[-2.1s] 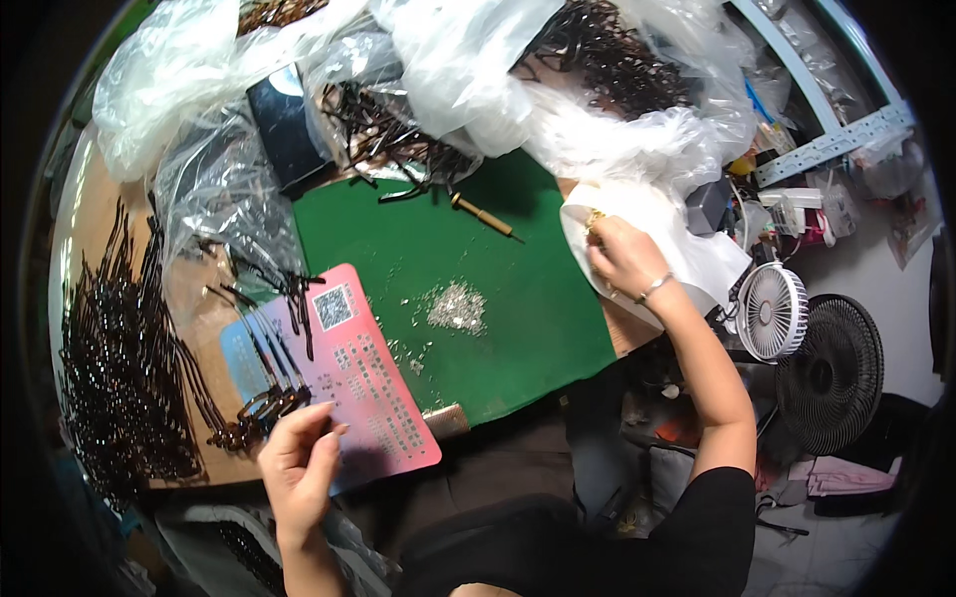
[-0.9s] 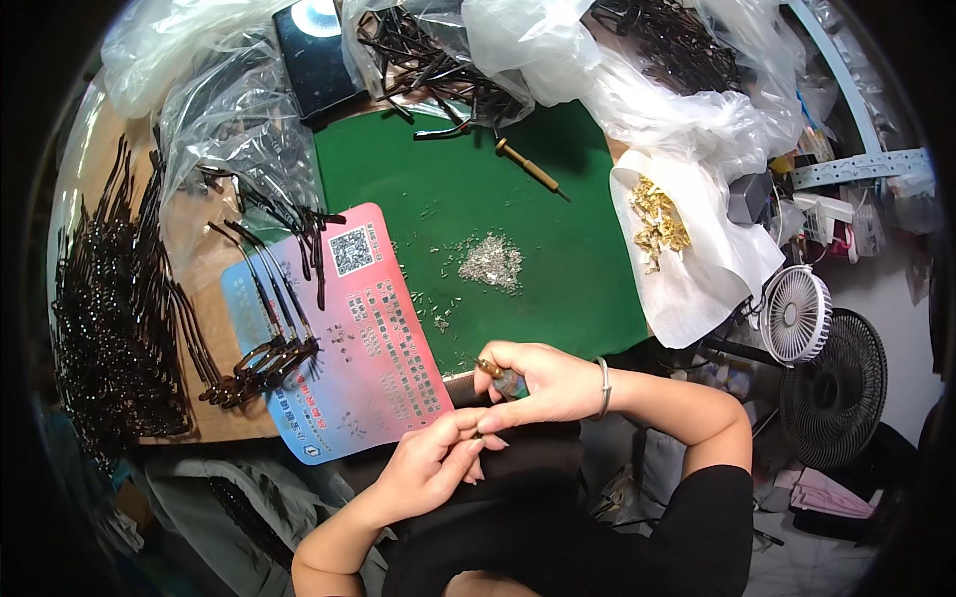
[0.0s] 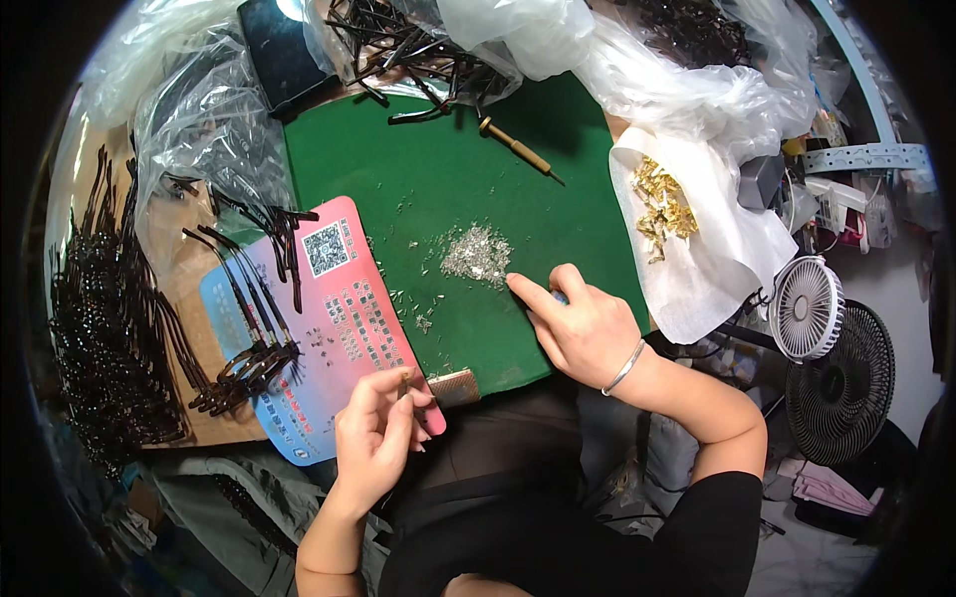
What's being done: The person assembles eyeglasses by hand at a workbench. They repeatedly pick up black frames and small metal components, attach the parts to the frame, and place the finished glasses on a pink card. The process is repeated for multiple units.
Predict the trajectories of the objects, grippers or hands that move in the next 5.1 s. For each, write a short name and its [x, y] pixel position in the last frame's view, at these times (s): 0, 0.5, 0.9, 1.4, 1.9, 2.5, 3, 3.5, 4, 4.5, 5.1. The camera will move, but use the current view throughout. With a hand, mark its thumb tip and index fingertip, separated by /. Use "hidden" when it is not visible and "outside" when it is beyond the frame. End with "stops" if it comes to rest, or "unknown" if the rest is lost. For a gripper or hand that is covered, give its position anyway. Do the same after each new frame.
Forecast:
small screwdriver with brass tip and blue-green handle: hidden hidden hidden [437, 373] [468, 340] [503, 338] [614, 284] [577, 314] [518, 357] [495, 348] [481, 358]
dark eyeglass temple arm: [406, 400] [410, 380] [410, 381] [409, 382] [414, 347] hidden hidden hidden hidden hidden hidden
dark eyeglass temple arm: [418, 115] [418, 115] [418, 115] [418, 115] [418, 115] [411, 107] [289, 322] [378, 374] [438, 403] [438, 400] [417, 393]
small gold hinge piece: [406, 376] [416, 358] [420, 356] [413, 352] [424, 323] hidden hidden hidden hidden hidden hidden
left hand: [407, 394]/[411, 369] [412, 377]/[409, 355] [417, 375]/[409, 350] [410, 372]/[408, 348] [408, 347]/[410, 320] [411, 140]/[393, 115] [337, 265]/[340, 258] [390, 385]/[398, 336] [461, 399]/[479, 380] [450, 402]/[469, 384] [458, 415]/[473, 400]
right hand: [543, 317]/[519, 279] [456, 404]/[428, 373] [457, 397]/[428, 369] [432, 381]/[415, 365] [479, 369]/[461, 329] [495, 356]/[485, 322] [598, 287]/[599, 275] [637, 185]/[640, 178] [475, 391]/[479, 372] [460, 383]/[463, 370] [462, 404]/[458, 386]

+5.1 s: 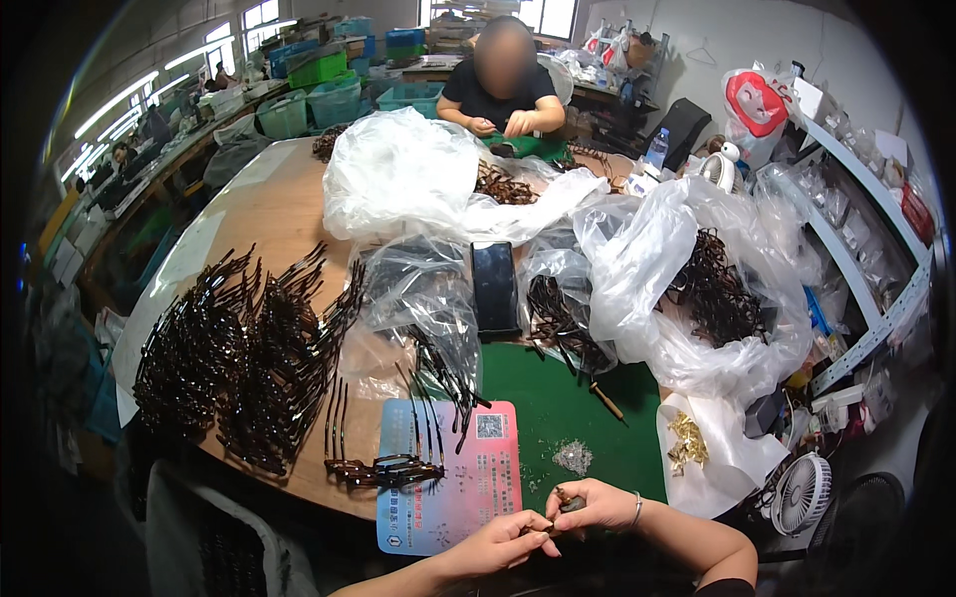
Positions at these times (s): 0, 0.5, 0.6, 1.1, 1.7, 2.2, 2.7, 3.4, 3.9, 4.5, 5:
small screwdriver with brass tip and blue-green handle: [571, 501] [587, 511] [600, 498] hidden hidden [533, 518] [529, 515] [570, 490] hidden hidden hidden
dark tortoiseshell eyeglass front: hidden hidden hidden hidden hidden hidden hidden hidden hidden [661, 414] [625, 413]
dark eyeglass temple arm: hidden hidden hidden hidden hidden hidden hidden hidden [500, 513] [479, 540] [468, 525]
dark eyeglass temple arm: [517, 522] [503, 521] [507, 515] [508, 519] [496, 520] [509, 517] [508, 513] [536, 516] [556, 517] [465, 484] [437, 493]
small gold hinge piece: [550, 527] [517, 513] [520, 509] [521, 508] [511, 506] [519, 503] [518, 499] hidden hidden hidden hidden
left hand: [544, 535]/[554, 531] [507, 521]/[517, 507] [508, 516]/[518, 502] [507, 519]/[517, 503] [507, 514]/[514, 504] [510, 514]/[517, 496] [510, 511]/[516, 494] [491, 496]/[505, 484] [496, 525]/[507, 482] [492, 499]/[491, 496] [479, 502]/[475, 499]
right hand: [553, 524]/[548, 521] [580, 521]/[582, 498] [593, 512]/[592, 488] [601, 503]/[596, 480] [597, 505]/[588, 481] [539, 525]/[524, 509] [531, 517]/[517, 508] [566, 501]/[565, 482] [668, 305]/[672, 305] [669, 445]/[671, 439] [631, 430]/[627, 426]

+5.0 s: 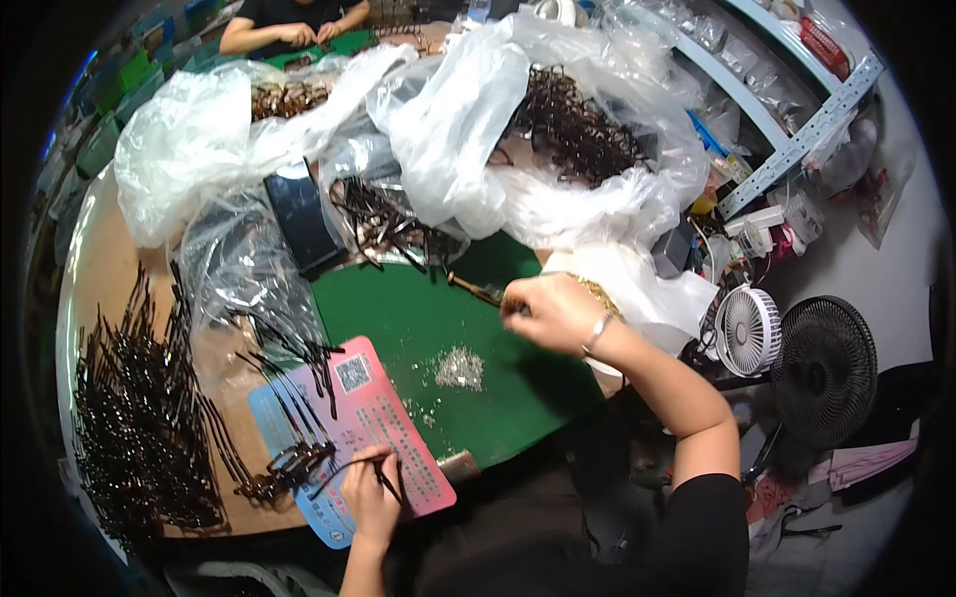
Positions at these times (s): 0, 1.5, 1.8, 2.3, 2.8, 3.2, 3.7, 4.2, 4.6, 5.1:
small screwdriver with brass tip and blue-green handle: hidden [488, 405] [485, 407] [467, 425] [448, 444] [440, 443] [463, 423] [481, 407] [479, 407] hidden
dark tortoiseshell eyeglass front: [500, 301] [429, 512] [429, 511] [418, 513] [420, 513] [419, 512] [403, 463] [399, 450] [403, 450] [390, 438]
dark eyeglass temple arm: [391, 487] [428, 485] [427, 483] [424, 486] [425, 485] [423, 484] [386, 499] [355, 511] [376, 533] [404, 557]
dark eyeglass temple arm: [344, 469] [389, 516] [384, 511] [357, 506] [350, 502] [352, 490] [326, 480] [332, 426] [332, 432] [317, 397]
left hand: [390, 457]/[385, 456] [387, 473]/[399, 451] [398, 471]/[401, 453] [382, 470]/[398, 451] [394, 471]/[399, 451] [391, 468]/[399, 448] [359, 437]/[366, 411] [376, 461]/[381, 459] [446, 513]/[447, 501] [433, 496]/[427, 491]
right hand: [515, 320]/[509, 315] [479, 426]/[459, 404] [483, 425]/[453, 400] [466, 454]/[433, 439] [449, 468]/[412, 455] [444, 457]/[413, 447] [454, 451]/[435, 426] [473, 429]/[452, 408] [475, 424]/[448, 402] [481, 441]/[455, 421]

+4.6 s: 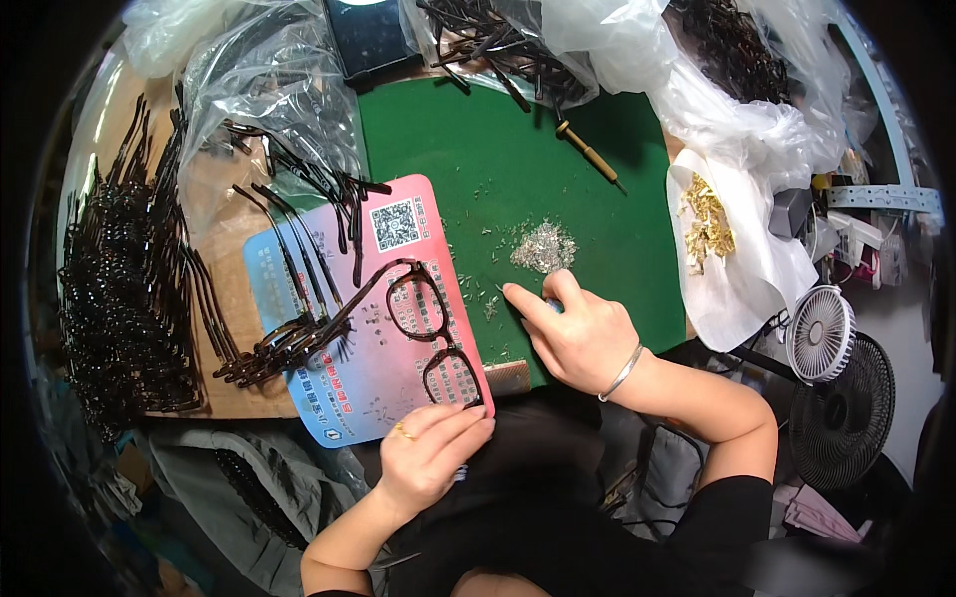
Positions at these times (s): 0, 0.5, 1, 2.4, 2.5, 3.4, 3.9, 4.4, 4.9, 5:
small screwdriver with brass tip and blue-green handle: [553, 304] hidden hidden [518, 375] [518, 376] [478, 389] [527, 358] [534, 341] [537, 343] [549, 345]
dark tortoiseshell eyeglass front: [439, 340] [424, 319] [424, 315] [433, 316] [433, 316] [436, 312] [427, 364] [264, 362] [290, 354] [295, 353]
dark eyeglass temple arm: [385, 451] [412, 483] [424, 485] [427, 479] [432, 487] [419, 478] [399, 413] hidden hidden hidden
dark eyeglass temple arm: [348, 306] [335, 252] [326, 244] [334, 239] [334, 239] [340, 233] [377, 236] [173, 249] hidden hidden
dark eyeglass temple arm: hidden hidden hidden hidden hidden hidden hidden hidden [350, 179] [308, 150]
left hand: [475, 434]/[482, 421] [462, 405]/[458, 401] [461, 406]/[458, 402] [455, 397]/[457, 394] [454, 397]/[458, 393] [458, 392]/[457, 392] [475, 432]/[460, 432] [292, 376]/[281, 384] [341, 168]/[316, 158] [344, 162]/[323, 147]
right hand: [538, 324]/[515, 288] [543, 349]/[518, 317] [537, 350]/[514, 319] [520, 397]/[477, 385] [520, 400]/[477, 388] [506, 393]/[479, 374] [539, 381]/[519, 344] [538, 358]/[523, 331] [532, 356]/[521, 331] [539, 360]/[529, 332]

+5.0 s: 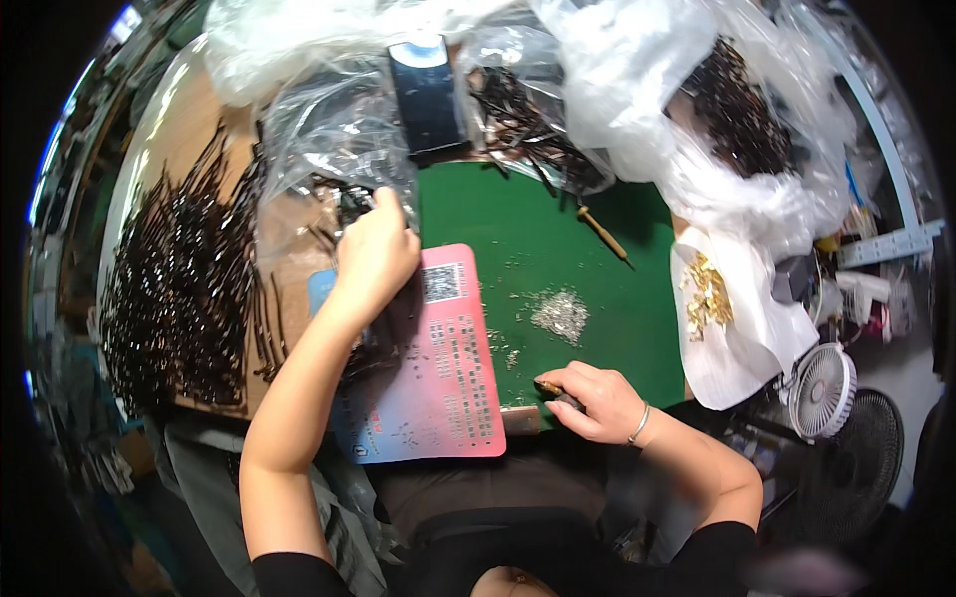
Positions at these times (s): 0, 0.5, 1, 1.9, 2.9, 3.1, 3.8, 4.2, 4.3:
small screwdriver with brass tip and blue-green handle: [560, 394] [690, 330] [699, 307] [570, 392] hidden hidden [516, 409] [519, 408] [534, 425]
dark eyeglass temple arm: [373, 209] [368, 397] [447, 420] [521, 435] [484, 411] [479, 411] [485, 402] stops
small gold hinge piece: hidden hidden hidden [529, 417] [494, 388] [481, 382] [493, 385] stops
left hand: [403, 224]/[386, 209] [394, 386]/[375, 360] [453, 427]/[456, 391] [519, 440]/[532, 420] [485, 412]/[493, 389] [473, 406]/[480, 383] [488, 405]/[489, 382] stops
right hand: [551, 407]/[544, 383] [672, 332]/[674, 330] [678, 310]/[682, 310] [531, 414]/[534, 407] [598, 384]/[591, 351] [596, 380]/[589, 347] [521, 418]/[501, 398] [518, 410]/[499, 391] [514, 406]/[499, 402]

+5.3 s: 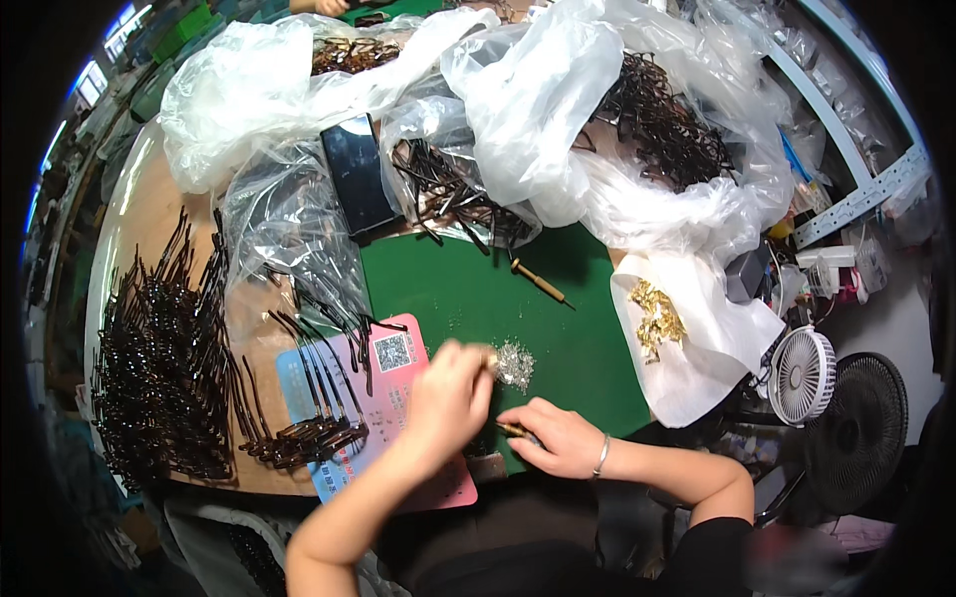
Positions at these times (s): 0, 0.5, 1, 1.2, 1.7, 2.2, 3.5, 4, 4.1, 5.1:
small screwdriver with brass tip and blue-green handle: [520, 433] [530, 425] hidden hidden hidden [604, 399] [520, 455] [562, 412] [569, 403] [477, 459]
dark eyeglass temple arm: [485, 367] [443, 413] [394, 463] [407, 467] [438, 476] [466, 483] [472, 516] [447, 474] stops
dark eyeglass temple arm: hidden [471, 246] [407, 454] [421, 458] [460, 465] [488, 476] [490, 498] [456, 455] [459, 454] [447, 455]
small gold hinge piece: hidden hidden hidden hidden [646, 317] [559, 419] [497, 495] [463, 440] [465, 439] [454, 439]
left hand: [483, 369]/[486, 353] [465, 248]/[471, 239] [413, 447]/[420, 410] [427, 452]/[429, 419] [462, 454]/[475, 434] [492, 471]/[502, 453] [490, 497]/[504, 474] [448, 466]/[457, 435] [448, 466]/[459, 434] [449, 461]/[448, 430]
right hand: [513, 443]/[505, 419] [521, 438]/[518, 421] [646, 319]/[647, 310] [646, 312]/[649, 312] [647, 319]/[658, 319] [564, 417]/[572, 405] [497, 492]/[494, 450] [558, 418]/[542, 391] [555, 418]/[539, 391] [479, 468]/[463, 448]

